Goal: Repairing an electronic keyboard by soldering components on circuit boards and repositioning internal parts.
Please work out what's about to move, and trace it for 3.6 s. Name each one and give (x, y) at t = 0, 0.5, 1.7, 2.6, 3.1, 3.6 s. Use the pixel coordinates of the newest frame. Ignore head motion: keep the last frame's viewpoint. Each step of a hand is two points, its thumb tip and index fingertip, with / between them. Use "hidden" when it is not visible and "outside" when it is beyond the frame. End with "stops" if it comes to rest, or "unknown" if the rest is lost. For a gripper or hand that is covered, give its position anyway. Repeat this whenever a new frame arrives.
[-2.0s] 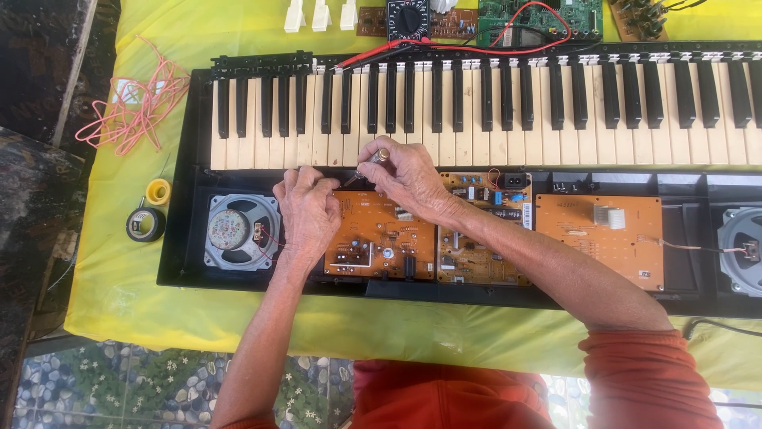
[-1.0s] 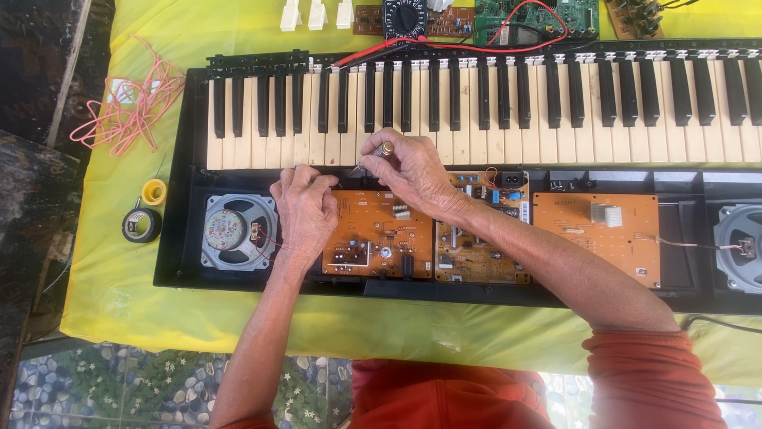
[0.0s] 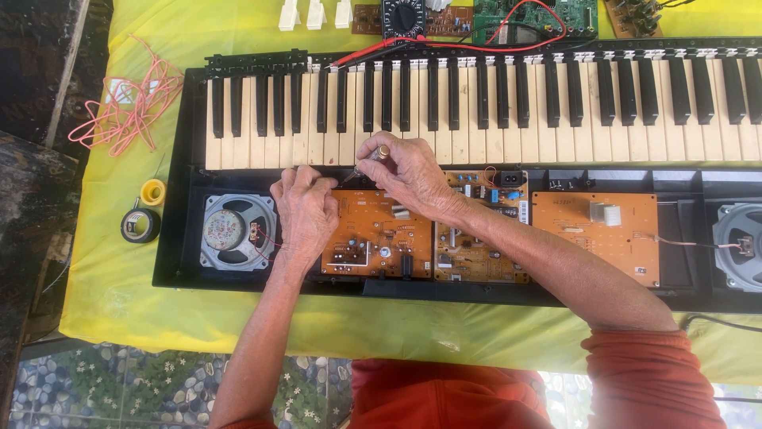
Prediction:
small clear-handled screwdriver with brass cap: (364, 166) (362, 164) (355, 166) (367, 182) (393, 274) (437, 324)
left hand: (325, 199)/(334, 193) (327, 196)/(333, 188) (335, 187)/(331, 185) (337, 185)/(335, 186) (384, 259)/(384, 257) (406, 292)/(400, 293)
right hand: (363, 164)/(360, 159) (359, 164)/(359, 159) (351, 166)/(349, 160) (359, 183)/(360, 180) (381, 267)/(371, 256) (401, 298)/(395, 291)

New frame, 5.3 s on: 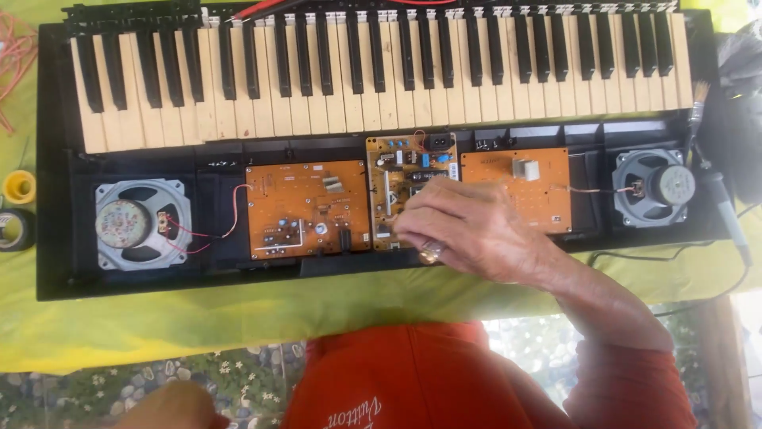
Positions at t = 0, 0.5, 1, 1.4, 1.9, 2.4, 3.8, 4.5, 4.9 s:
small clear-handled screwdriver with brass cap: (429, 248) (381, 232) (373, 229) (380, 240) (403, 258) (396, 248) (335, 248) (368, 236) (339, 257)
right hand: (402, 233)/(400, 229) (380, 224)/(375, 221) (379, 227)/(366, 219) (380, 238)/(373, 234) (409, 255)/(397, 251) (391, 249)/(390, 248) (340, 251)/(335, 239) (371, 240)/(363, 228) (333, 249)/(340, 246)

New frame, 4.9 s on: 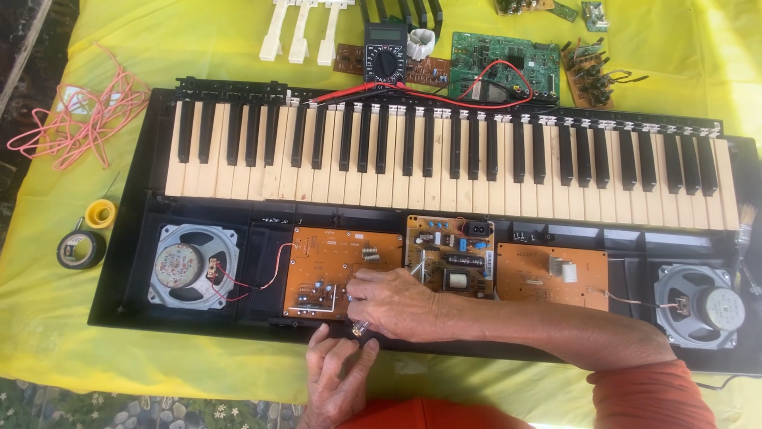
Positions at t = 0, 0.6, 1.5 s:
small clear-handled screwdriver with brass cap: (361, 325) (352, 327) (384, 353)
left hand: (358, 350)/(372, 343) (358, 351)/(371, 343) (352, 339)/(356, 333)
right hand: (356, 316)/(364, 314) (350, 320)/(360, 314) (354, 323)/(354, 328)

